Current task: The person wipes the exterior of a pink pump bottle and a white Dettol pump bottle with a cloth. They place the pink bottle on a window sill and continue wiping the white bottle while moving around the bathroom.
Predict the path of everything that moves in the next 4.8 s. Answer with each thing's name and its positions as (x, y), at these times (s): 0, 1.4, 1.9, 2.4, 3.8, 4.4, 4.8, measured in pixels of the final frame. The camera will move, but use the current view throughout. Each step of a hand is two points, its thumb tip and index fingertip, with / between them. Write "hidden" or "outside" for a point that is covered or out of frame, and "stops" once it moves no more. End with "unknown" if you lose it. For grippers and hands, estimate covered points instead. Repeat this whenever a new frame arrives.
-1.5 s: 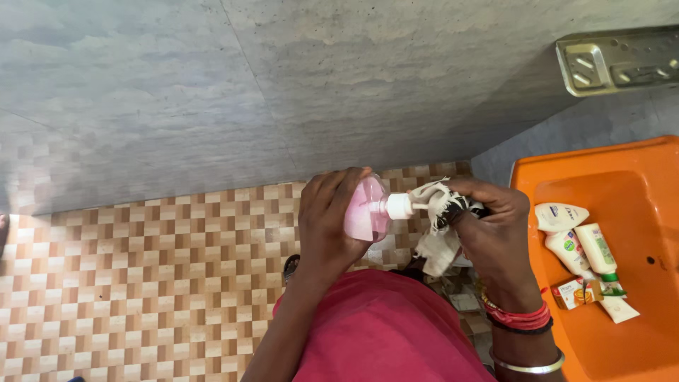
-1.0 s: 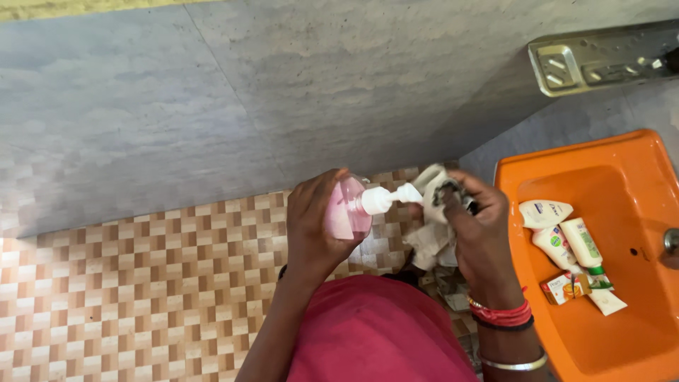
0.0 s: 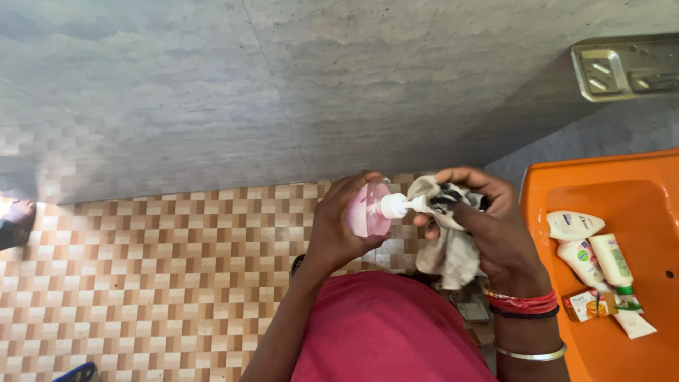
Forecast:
pink pump bottle: (370, 210) (391, 194) (362, 180) (405, 139) (429, 145) (426, 153) (424, 155)
off-white and black cloth: (449, 225) (438, 208) (421, 206) (464, 188) (471, 196) (468, 201) (467, 200)
left hand: (390, 231)/(376, 173) (372, 183)/(375, 158) (323, 163)/(349, 150) (440, 183)/(390, 102) (450, 188)/(425, 129) (412, 147)/(416, 144) (432, 184)/(404, 139)
right hand: (443, 199)/(436, 181) (426, 192)/(427, 179) (408, 214)/(408, 190) (447, 183)/(451, 169) (457, 192)/(461, 165) (455, 199)/(462, 176) (457, 200)/(456, 181)

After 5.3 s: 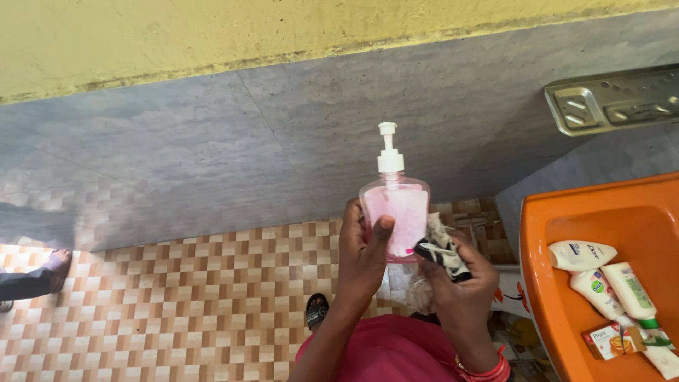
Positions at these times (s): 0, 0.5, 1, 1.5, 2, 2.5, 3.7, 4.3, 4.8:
pink pump bottle: (395, 212) (410, 215) (410, 222) (428, 220) (421, 217) (428, 215) (413, 230) (409, 230) (404, 231)
off-white and black cloth: (439, 255) (454, 252) (456, 262) (446, 267) (465, 252) (475, 253) (453, 263) (438, 269) (437, 266)
left hand: (389, 216)/(385, 203) (398, 235)/(389, 197) (369, 202)/(392, 228) (392, 213)/(401, 192) (380, 188)/(381, 179) (349, 195)/(355, 196) (401, 219)/(392, 194) (404, 228)/(387, 195) (404, 221)/(384, 185)
right hand: (421, 255)/(428, 240) (442, 250)/(446, 232) (438, 263)/(451, 245) (430, 258)/(455, 227) (442, 249)/(463, 224) (454, 251)/(473, 231) (427, 269)/(449, 227) (418, 262)/(434, 227) (414, 264)/(432, 229)

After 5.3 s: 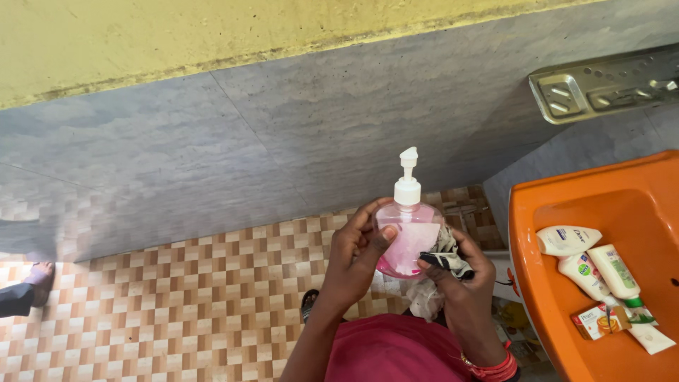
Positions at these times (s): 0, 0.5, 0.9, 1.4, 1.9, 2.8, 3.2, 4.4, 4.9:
pink pump bottle: (407, 233) (409, 238) (403, 240) (428, 234) (418, 237) (424, 233) (411, 234) (414, 226) (417, 232)
off-white and black cloth: (441, 266) (442, 271) (432, 279) (462, 262) (457, 271) (465, 259) (456, 262) (454, 254) (460, 257)
left hand: (395, 227)/(393, 200) (389, 228)/(393, 203) (367, 207)/(388, 224) (414, 242)/(405, 199) (407, 232)/(394, 207) (413, 254)/(400, 201) (395, 225)/(386, 211) (404, 222)/(405, 214) (375, 221)/(396, 212)
right hand: (420, 261)/(432, 231) (415, 266)/(434, 245) (402, 272)/(428, 248) (446, 255)/(455, 243) (431, 262)/(435, 257) (445, 253)/(452, 241) (428, 255)/(441, 247) (428, 244)/(437, 237) (436, 250)/(439, 248)

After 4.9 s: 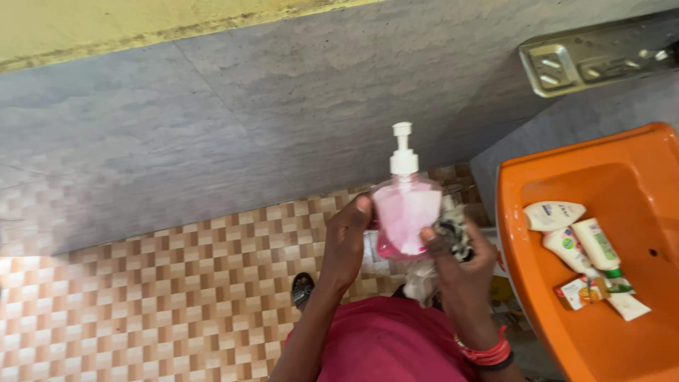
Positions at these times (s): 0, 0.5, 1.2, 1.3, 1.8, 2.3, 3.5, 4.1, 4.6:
pink pump bottle: (405, 212) (393, 217) (360, 211) (344, 201) (340, 199) (357, 212) (345, 214) (370, 173) outside
off-white and black cloth: (449, 237) (430, 247) (377, 196) (363, 223) (337, 217) (389, 186) (375, 249) (405, 207) outside
left hand: (362, 203)/(384, 192) (300, 189)/(337, 199) (329, 197)/(362, 181) (307, 194)/(345, 178) (297, 198)/(339, 175) (313, 207)/(358, 181) (299, 223)/(350, 176) (359, 168)/(347, 122) outside
right hand: (425, 230)/(427, 228) (415, 236)/(414, 222) (375, 225)/(388, 194) (369, 251)/(358, 230) (350, 256)/(339, 237) (397, 212)/(392, 183) (365, 268)/(352, 254) (365, 225)/(397, 159) outside

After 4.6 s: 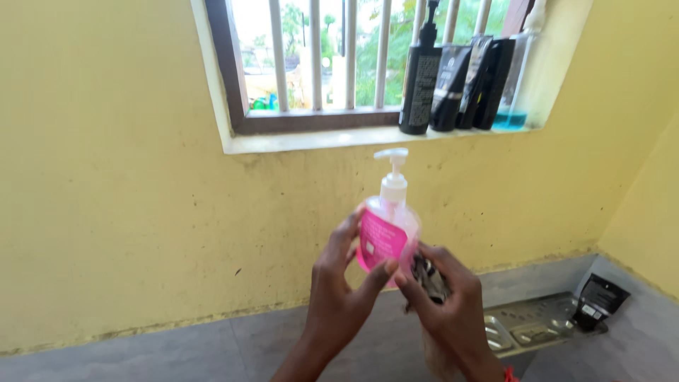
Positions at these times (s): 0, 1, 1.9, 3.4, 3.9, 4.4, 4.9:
pink pump bottle: (387, 233) (373, 106) (391, 101) hidden hidden hidden hidden
off-white and black cloth: (429, 279) (415, 179) (430, 192) outside outside outside outside
left hand: (392, 263)/(360, 209) (382, 120)/(343, 83) (404, 126)/(360, 84) outside outside outside outside
right hand: (399, 278)/(409, 250) (393, 125)/(397, 117) (413, 140)/(414, 129) outside outside outside outside

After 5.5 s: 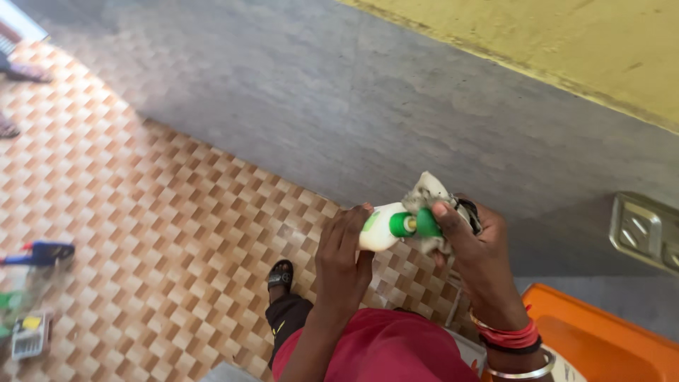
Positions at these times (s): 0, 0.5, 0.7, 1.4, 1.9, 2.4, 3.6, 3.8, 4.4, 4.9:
off-white and black cloth: (438, 207) (491, 224) (434, 228) (508, 205) (441, 236) (541, 248) (521, 268) (560, 264) (497, 263) (506, 232)
white Dettol bottle with green pump: (383, 227) (362, 203) (394, 236) (387, 207) (408, 200) (443, 258) (452, 272) (439, 267) (442, 266) (426, 258)
left hand: (368, 241)/(367, 205) (348, 220)/(343, 190) (378, 234)/(388, 209) (381, 206)/(387, 202) (382, 187)/(401, 159) (444, 255)/(441, 256) (450, 273)/(454, 252) (445, 266)/(443, 249) (448, 286)/(433, 253) (426, 279)/(419, 249)
right hand: (439, 202)/(426, 215) (529, 223)/(480, 212) (440, 257)/(446, 221) (550, 223)/(503, 208) (435, 257)/(434, 241) (541, 280)/(534, 260) (543, 254)/(524, 243) (575, 261)/(542, 245) (480, 253)/(484, 248) (499, 246)/(501, 227)

